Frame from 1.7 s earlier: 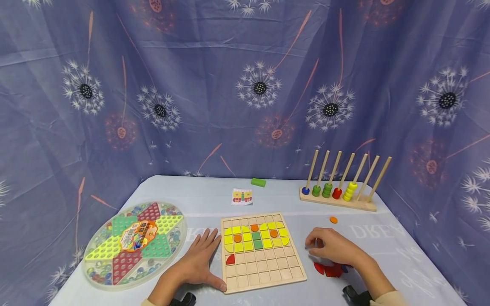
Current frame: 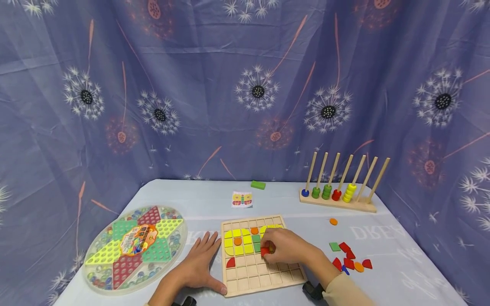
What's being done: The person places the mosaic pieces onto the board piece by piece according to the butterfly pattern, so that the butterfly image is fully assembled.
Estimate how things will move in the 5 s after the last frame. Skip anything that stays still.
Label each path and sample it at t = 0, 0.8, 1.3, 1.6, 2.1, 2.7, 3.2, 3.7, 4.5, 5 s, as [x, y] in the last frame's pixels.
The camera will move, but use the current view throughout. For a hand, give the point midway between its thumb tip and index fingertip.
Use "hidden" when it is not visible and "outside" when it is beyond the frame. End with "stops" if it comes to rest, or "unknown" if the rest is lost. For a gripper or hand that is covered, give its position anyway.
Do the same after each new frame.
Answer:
red square mosaic tile: [265, 252] [239, 261] stops
red square mosaic tile: [344, 247] [344, 247] [344, 247] [344, 247] [344, 247] [344, 247] [344, 247] [345, 244] [309, 246] [284, 250]
right hand: [264, 256] [237, 266] [243, 260] [259, 252] [289, 243] [325, 243] [343, 248] [346, 250] [309, 250] [284, 255]

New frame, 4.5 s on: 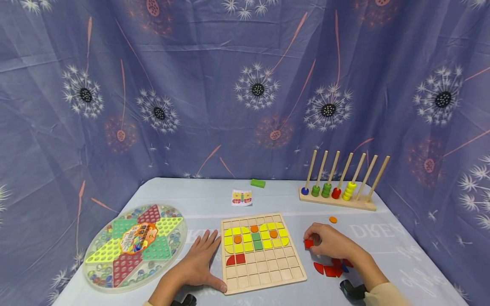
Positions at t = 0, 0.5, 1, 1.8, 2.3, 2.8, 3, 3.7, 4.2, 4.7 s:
red square mosaic tile: [309, 244] [284, 249] [259, 252] [250, 257] stops
green square mosaic tile: [334, 244] [334, 244] [334, 244] [334, 244] [334, 244] [334, 244] [334, 244] [334, 244] [333, 246] [319, 243]
right hand: [309, 248] [284, 254] [259, 258] [247, 262] [261, 255] [290, 247] [301, 245] [333, 249] [332, 250] [318, 246]

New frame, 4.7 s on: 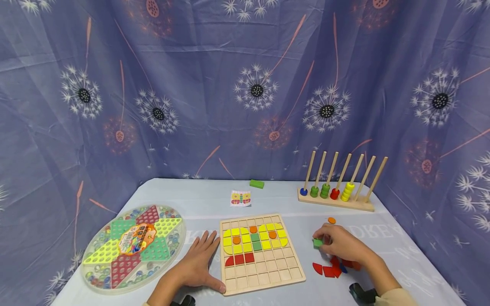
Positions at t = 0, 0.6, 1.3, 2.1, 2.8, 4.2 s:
green square mosaic tile: [318, 243] [289, 246] [265, 252] [259, 256] stops
right hand: [317, 247] [289, 250] [264, 255] [257, 259] [296, 250] [345, 260]

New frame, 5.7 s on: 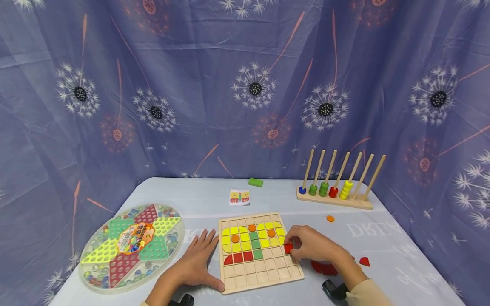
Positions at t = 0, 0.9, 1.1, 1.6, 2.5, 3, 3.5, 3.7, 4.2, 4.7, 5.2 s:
red square mosaic tile: [289, 248] [267, 253] stops
red square mosaic tile: [326, 269] [326, 269] [326, 269] [326, 269] [321, 255] [302, 247] [279, 249] stops
right hand: [289, 253] [266, 258] [270, 256] [303, 254] [322, 260] [301, 252] [278, 255] [275, 256] [291, 248] [321, 248] [328, 258]

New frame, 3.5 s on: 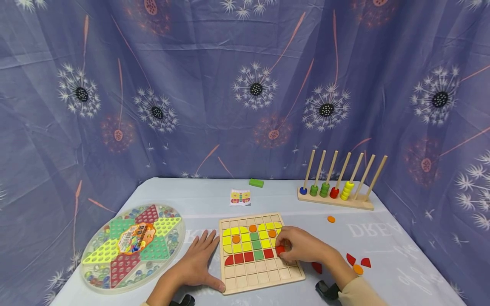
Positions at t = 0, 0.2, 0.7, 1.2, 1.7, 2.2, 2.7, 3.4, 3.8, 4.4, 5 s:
red quarter-circle mosaic tile: hidden hidden hidden [334, 259] [330, 257] [326, 254] [316, 250] [290, 248] stops
right hand: [279, 256] [276, 256] [292, 249] [322, 249] [329, 259] [323, 259] [314, 256] [287, 255] [284, 255] [299, 253] [317, 263]

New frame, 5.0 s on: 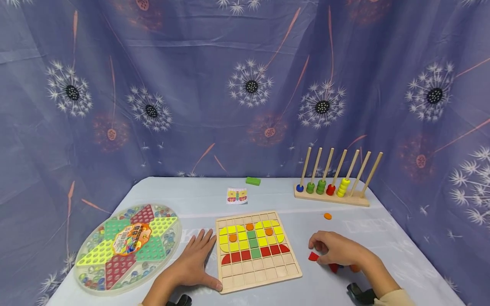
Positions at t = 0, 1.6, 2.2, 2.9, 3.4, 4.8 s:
red quarter-circle mosaic tile: [313, 257] [289, 256] stops
orange round mosaic piece: [354, 268] [354, 268] [354, 268] [354, 268] [355, 267] [326, 250]
right hand: [313, 260] [287, 263] [293, 256] [337, 253] [348, 260] [329, 255]

